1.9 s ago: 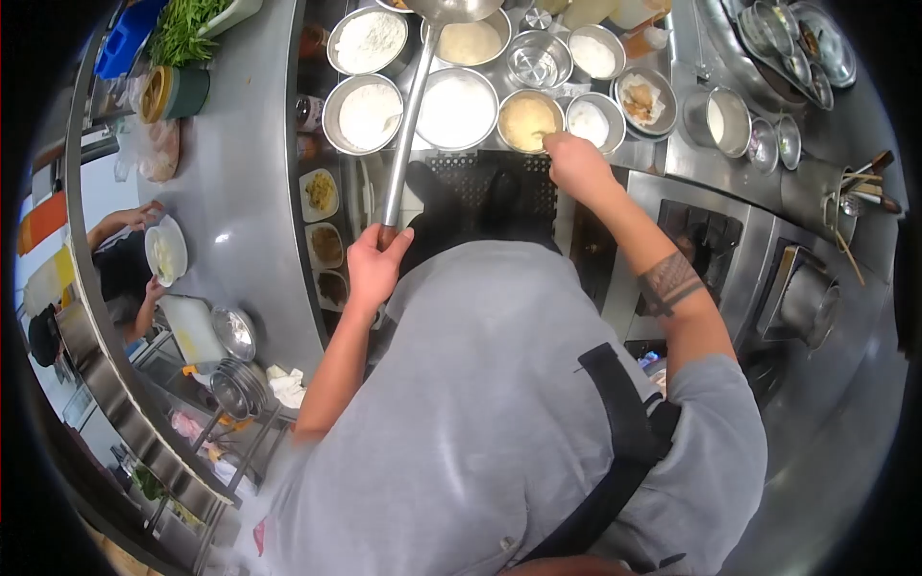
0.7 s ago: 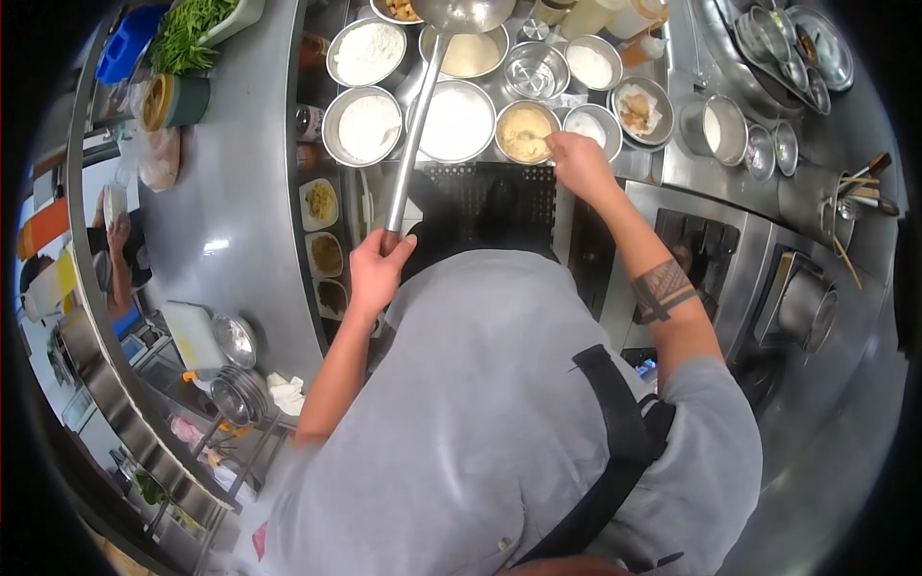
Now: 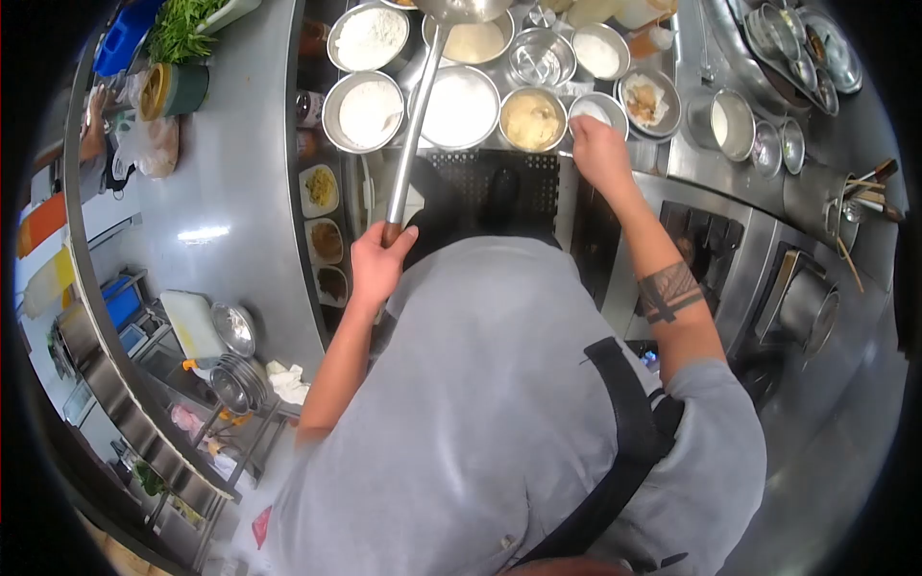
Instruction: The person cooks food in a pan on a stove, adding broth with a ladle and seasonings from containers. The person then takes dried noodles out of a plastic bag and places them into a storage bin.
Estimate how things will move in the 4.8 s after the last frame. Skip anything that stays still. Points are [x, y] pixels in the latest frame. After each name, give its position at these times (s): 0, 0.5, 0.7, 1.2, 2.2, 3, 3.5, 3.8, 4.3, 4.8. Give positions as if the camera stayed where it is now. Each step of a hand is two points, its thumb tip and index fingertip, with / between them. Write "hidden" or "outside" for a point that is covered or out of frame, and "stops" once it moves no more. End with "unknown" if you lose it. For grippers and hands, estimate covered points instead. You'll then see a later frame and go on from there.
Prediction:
long steel ladle with wooden handle: [418, 109] [422, 106] [422, 108] [418, 108] [429, 106] [447, 117] [441, 112] [452, 111] [449, 104] [484, 89]
small metal spoon: [562, 125] [553, 124] [544, 133] [556, 128] [561, 101] [544, 122] [543, 123] [591, 57] [601, 105] [614, 67]
left hand: [412, 227]/[396, 246] [414, 229]/[397, 249] [414, 231]/[397, 251] [408, 229]/[391, 247] [407, 233]/[393, 244] [410, 246]/[396, 259] [406, 242]/[392, 255] [414, 239]/[399, 251] [412, 235]/[397, 248] [436, 217]/[423, 230]
right hand: [574, 133]/[571, 133] [568, 123]/[568, 125] [565, 134]/[559, 139] [588, 135]/[576, 136] [610, 115]/[596, 116] [572, 126]/[562, 126] [578, 128]/[569, 129] [623, 75]/[610, 77] [628, 101]/[616, 102] [639, 76]/[632, 72]

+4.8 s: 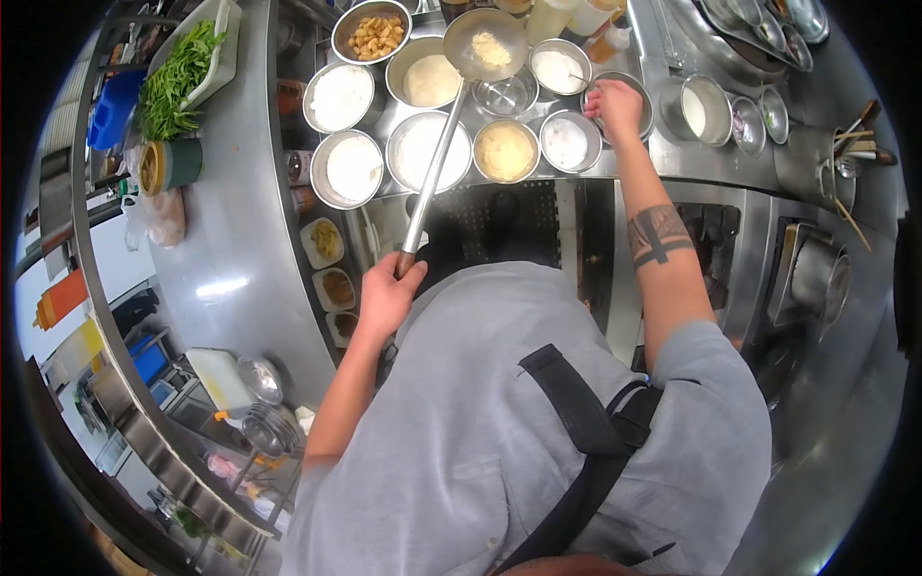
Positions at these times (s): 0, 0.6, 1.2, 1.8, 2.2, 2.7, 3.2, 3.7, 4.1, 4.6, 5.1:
long steel ladle with wooden handle: [447, 135] [481, 127] [467, 126] [458, 124] [478, 125] [721, 293] [638, 447] [632, 445] [643, 478] [630, 494] [631, 495]
small metal spoon: [579, 78] [590, 71] [601, 44] [584, 55] [566, 82] [566, 72] stops
amber sauce squeeze bottle: hidden outside outside outside outside outside [510, 1] [531, 9] [701, 276] [692, 429] [685, 432]
left hand: [423, 265]/[413, 277] [454, 250]/[443, 263] [438, 249]/[429, 263] [435, 251]/[427, 265] [446, 263]/[434, 274] [572, 335]/[598, 313] [539, 20]/outside [555, 27]/outside [680, 282]/[703, 256] [685, 422]/[699, 413] [681, 427]/[691, 418]
right hand: [601, 84]/[594, 82] [612, 74]/[606, 77] [631, 58]/[621, 55] [620, 65]/[611, 62] [603, 78]/[607, 75] [620, 308]/[619, 282] [603, 449]/[605, 451] [623, 454]/[623, 446] [604, 493]/[616, 490] [599, 503]/[595, 502] [606, 506]/[602, 504]

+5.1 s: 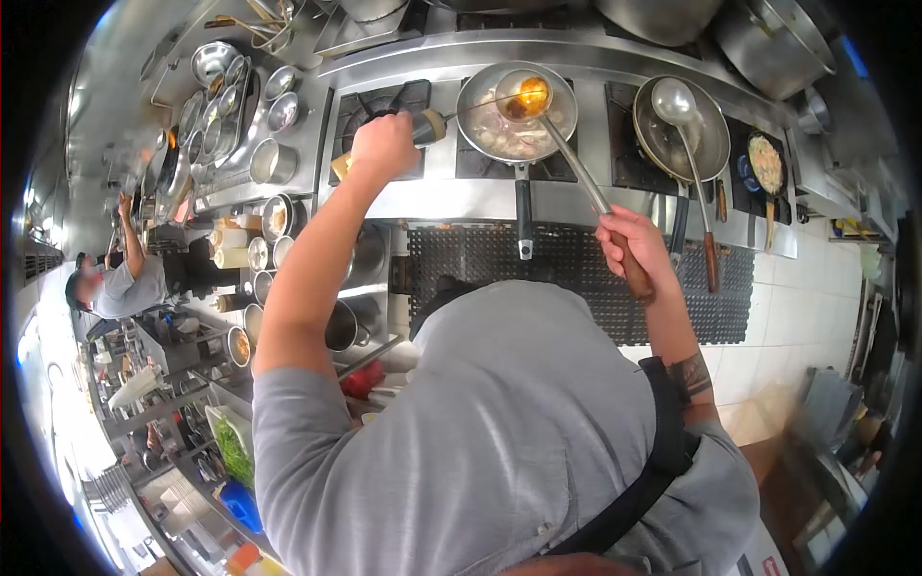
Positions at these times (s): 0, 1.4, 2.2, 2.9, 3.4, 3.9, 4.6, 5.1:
long steel ladle with wooden handle: [579, 170] [486, 175] [441, 177] [488, 167] [542, 191] [574, 188] [560, 175] [551, 174]
amber sauce squeeze bottle: [392, 143] [235, 270] [229, 278] stops
dark sauce squeeze bottle: [230, 302] [230, 302] [230, 302] [202, 258] [408, 119] [396, 118] stops
left hand: [403, 145]/[401, 131] [242, 266]/[225, 270] [226, 295]/[214, 308] [218, 264]/[203, 252] [420, 137]/[416, 106] [413, 139]/[404, 102] [412, 121]/[412, 99] [419, 123]/[418, 102]
right hand: [607, 217]/[607, 225] [511, 211]/[512, 214] [458, 211]/[463, 215] [490, 251]/[497, 230] [550, 262]/[545, 249] [586, 240]/[581, 243] [576, 236]/[573, 241] [565, 236]/[563, 241]

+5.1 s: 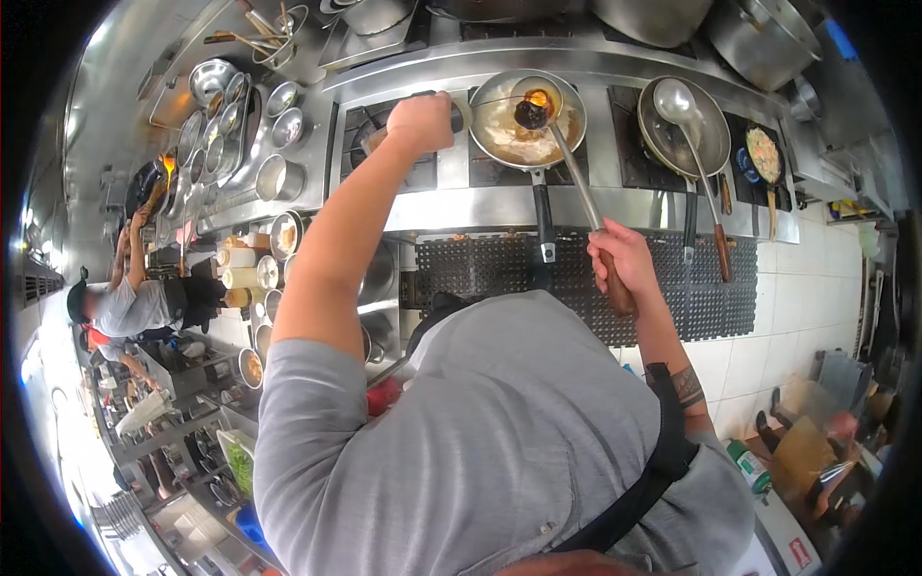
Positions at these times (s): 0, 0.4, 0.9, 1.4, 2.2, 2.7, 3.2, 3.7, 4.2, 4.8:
long steel ladle with wooden handle: [576, 176] [584, 177] [539, 184] [500, 195] [544, 183] [547, 177] [586, 173] [574, 184] [557, 168] [514, 198]
amber sauce squeeze bottle: [238, 299] [238, 299] [238, 299] [238, 299] [171, 301] [361, 154] [412, 122] [309, 223] [212, 304] hidden
dark sauce squeeze bottle: [421, 124] [397, 176] [217, 330] [238, 326] stops
left hand: [440, 131]/[437, 110] [411, 178]/[388, 156] [220, 320]/[207, 331] [240, 309]/[227, 323] [170, 291]/[155, 300] [361, 170]/[351, 148] [421, 128]/[418, 109] [324, 223]/[295, 226] [216, 298]/[202, 308] [234, 267]/[218, 271]
right hand: [593, 235]/[592, 239] [584, 231]/[588, 204] [510, 218]/[516, 220] [463, 221]/[471, 232] [507, 250]/[511, 242] [551, 259]/[550, 236] [602, 245]/[599, 222] [568, 226]/[565, 216] [531, 224]/[535, 208] [492, 225]/[488, 227]

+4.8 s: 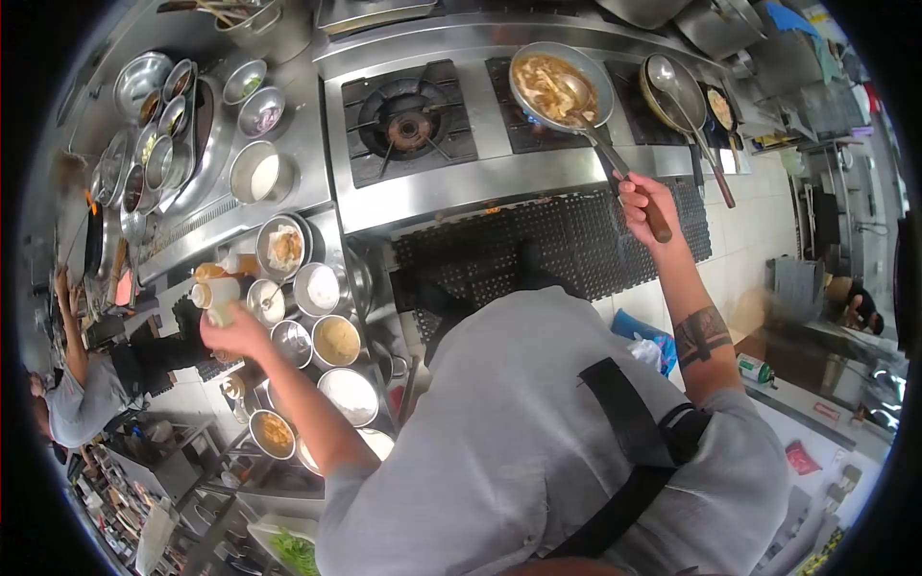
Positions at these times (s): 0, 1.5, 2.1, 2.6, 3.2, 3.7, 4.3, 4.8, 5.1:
long steel ladle with wooden handle: [608, 154] [467, 141] stops
pale yellow squeeze bottle: [219, 302] hidden hidden hidden hidden hidden hidden hidden [274, 313]
brass stove knob: hidden hidden hidden [534, 272] [519, 208] [538, 199] stops
left hand: [232, 300]/[208, 313] [564, 356]/[565, 357] [563, 397]/[560, 398] [490, 393]/[488, 401] [535, 324]/[531, 324] [537, 381]/[534, 383] [541, 360]/[538, 360] [543, 370]/[542, 371] [528, 360]/[526, 360]
right hand: [634, 174]/[628, 177] [478, 180]/[482, 183] [509, 284]/[501, 270] [517, 346]/[512, 342] [511, 203]/[528, 205] [535, 199]/[537, 203] [544, 194]/[534, 201] [547, 208]/[543, 229] [584, 267]/[586, 266]

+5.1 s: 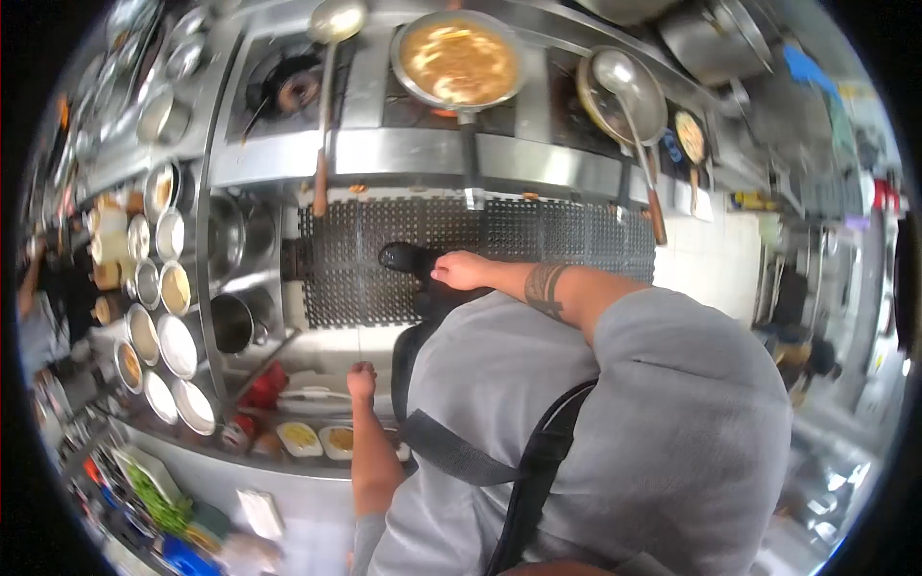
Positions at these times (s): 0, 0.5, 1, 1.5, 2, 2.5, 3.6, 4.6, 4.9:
small black frying pan with wooden handle: [690, 138] [690, 138] [703, 146] [704, 149] [720, 185] hidden hidden hidden hidden
left hand: [370, 363]/[370, 363] [407, 335]/[409, 338] [514, 328]/[511, 329] [591, 353]/[576, 352] [636, 416]/[628, 416] [620, 470]/[613, 468] outside outside outside
right hand: [434, 273]/[443, 274] [623, 307]/[623, 310] [688, 199]/[688, 200] [684, 202]/[684, 205] [669, 254]/[671, 248] [592, 426]/[589, 418] outside outside outside

